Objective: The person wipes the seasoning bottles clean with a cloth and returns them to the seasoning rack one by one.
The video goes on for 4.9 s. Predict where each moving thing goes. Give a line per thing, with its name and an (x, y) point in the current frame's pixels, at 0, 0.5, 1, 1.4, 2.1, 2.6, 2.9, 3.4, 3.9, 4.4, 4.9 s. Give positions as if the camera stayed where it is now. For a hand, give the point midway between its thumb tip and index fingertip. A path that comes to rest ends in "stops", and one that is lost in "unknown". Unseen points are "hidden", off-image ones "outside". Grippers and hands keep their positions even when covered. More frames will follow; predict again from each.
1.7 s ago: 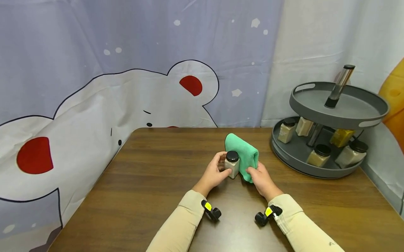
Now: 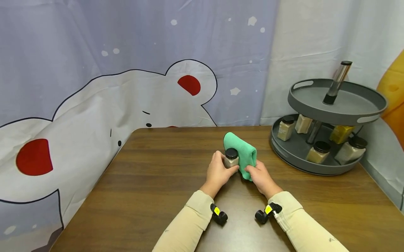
black-lidded jar of pale seasoning: (231, 159) (230, 161) (234, 162) (227, 158) (227, 157) (232, 163) (229, 160) (210, 145) (232, 154) (226, 152) (226, 156)
green cleaning cloth: (244, 153) (244, 152) (244, 152) (242, 154) (242, 153) (243, 152) (242, 153) (246, 156) (243, 166) (240, 166) (239, 167)
left hand: (231, 163) (230, 161) (232, 164) (227, 161) (228, 161) (230, 166) (228, 158) (210, 144) (231, 151) (226, 152) (225, 157)
right hand: (243, 166) (244, 164) (243, 166) (242, 166) (242, 166) (242, 166) (241, 167) (251, 160) (246, 165) stops

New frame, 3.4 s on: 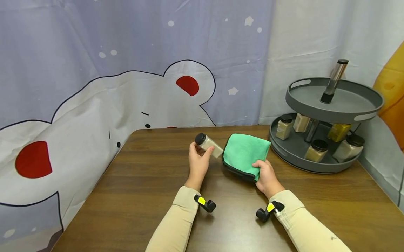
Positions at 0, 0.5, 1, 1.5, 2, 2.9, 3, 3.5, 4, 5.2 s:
black-lidded jar of pale seasoning: (209, 145) (231, 153) (224, 151) (225, 156) (217, 157) (228, 168) (231, 161) (225, 155) (226, 156) (275, 133)
green cleaning cloth: (245, 155) (241, 165) (239, 166) (238, 167) (245, 150) (237, 150) (243, 148) (286, 161) (289, 198) (290, 199)
left hand: (208, 144) (230, 151) (225, 151) (224, 157) (219, 156) (233, 159) (231, 157) (225, 151) (226, 152) (203, 145)
right hand: (250, 160) (245, 164) (244, 165) (245, 165) (249, 154) (240, 151) (245, 152) (287, 163) (264, 193) (271, 125)

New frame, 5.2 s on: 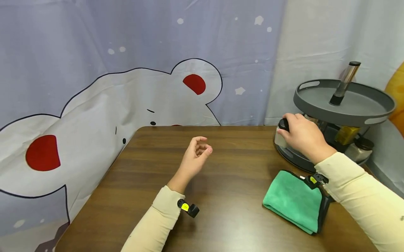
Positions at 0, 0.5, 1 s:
black-lidded jar of pale seasoning: (282, 134) (296, 144) (298, 147)
left hand: (210, 144) (186, 144) (180, 147)
right hand: (278, 126) (296, 136) (299, 142)

